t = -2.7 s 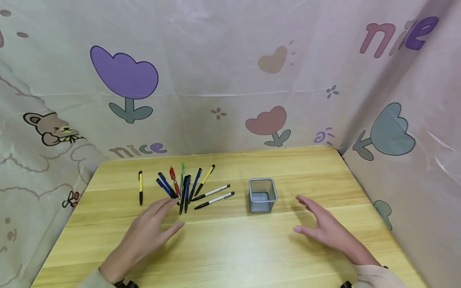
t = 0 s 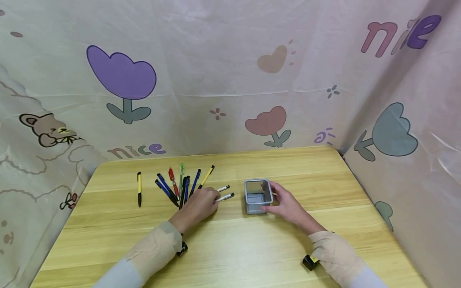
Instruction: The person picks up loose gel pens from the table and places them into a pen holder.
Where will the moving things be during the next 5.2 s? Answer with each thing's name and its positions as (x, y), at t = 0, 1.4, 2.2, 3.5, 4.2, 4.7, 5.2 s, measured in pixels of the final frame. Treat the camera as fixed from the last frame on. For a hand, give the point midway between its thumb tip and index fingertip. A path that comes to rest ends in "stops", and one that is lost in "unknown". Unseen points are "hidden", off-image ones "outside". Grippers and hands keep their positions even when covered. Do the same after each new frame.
gray mesh pen holder: (258, 196) (248, 201) (246, 204) (247, 203) (246, 204) stops
white pen with black grip: (218, 200) (217, 183) (228, 177) (254, 208) (255, 209) stops
left hand: (212, 203) (212, 186) (223, 177) (253, 211) (252, 204) (224, 179) (214, 189)
right hand: (258, 196) (250, 203) (246, 205) (247, 205) (245, 205) stops

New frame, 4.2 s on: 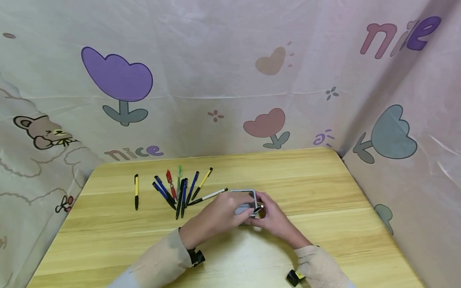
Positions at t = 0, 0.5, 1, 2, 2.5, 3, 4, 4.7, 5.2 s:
white pen with black grip: (208, 197) (208, 197) (218, 192) (218, 193) (218, 187) (222, 184) (244, 191) (249, 205) (250, 209)
left hand: (250, 207) (222, 181) (211, 192) (210, 197) (213, 190) (221, 181) (241, 191) (248, 204) (249, 210)

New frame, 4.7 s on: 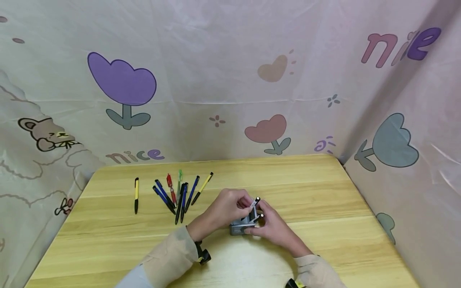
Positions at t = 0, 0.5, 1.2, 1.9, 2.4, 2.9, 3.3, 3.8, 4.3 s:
white pen with black grip: (249, 210) (251, 215) (251, 219) (247, 220) stops
yellow pen with black grip: (202, 188) (202, 188) (202, 188) (202, 188) (202, 188) (202, 188) (207, 180) stops
left hand: (248, 209) (250, 216) (250, 218) (233, 188) (215, 180) (203, 181) (201, 184) (200, 185) (198, 187)

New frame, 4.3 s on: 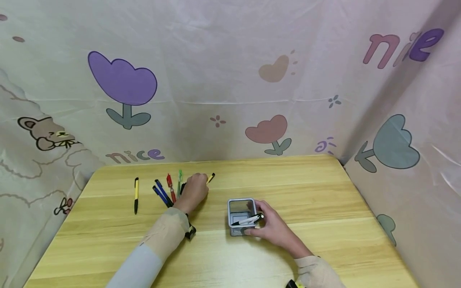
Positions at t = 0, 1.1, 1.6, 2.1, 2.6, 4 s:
yellow pen with black grip: (209, 180) (215, 179) (228, 179) (240, 187) (249, 202) (251, 215)
left hand: (198, 188) (211, 181) (225, 181) (238, 189) (248, 204) (248, 216)

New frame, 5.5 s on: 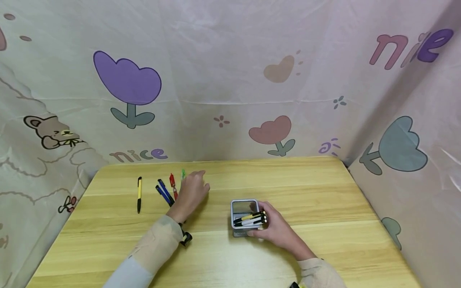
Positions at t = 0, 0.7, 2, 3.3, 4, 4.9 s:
blue pen with black grip: hidden (200, 180) (212, 185) (245, 194) (250, 206) (252, 211)
left hand: (201, 178) (192, 190) (208, 178) (242, 193) (249, 207) (250, 211)

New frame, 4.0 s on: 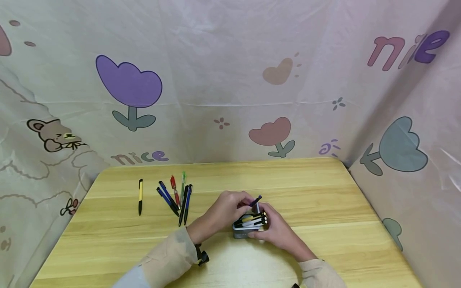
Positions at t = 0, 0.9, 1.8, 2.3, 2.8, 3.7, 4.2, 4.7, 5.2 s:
blue pen with black grip: (188, 204) (188, 204) hidden hidden (191, 187) (196, 192) (202, 189) (211, 185) (219, 184)
left hand: (249, 208) (250, 212) (204, 187) (189, 198) (183, 199) (188, 199) (197, 193) (206, 187) (216, 184)

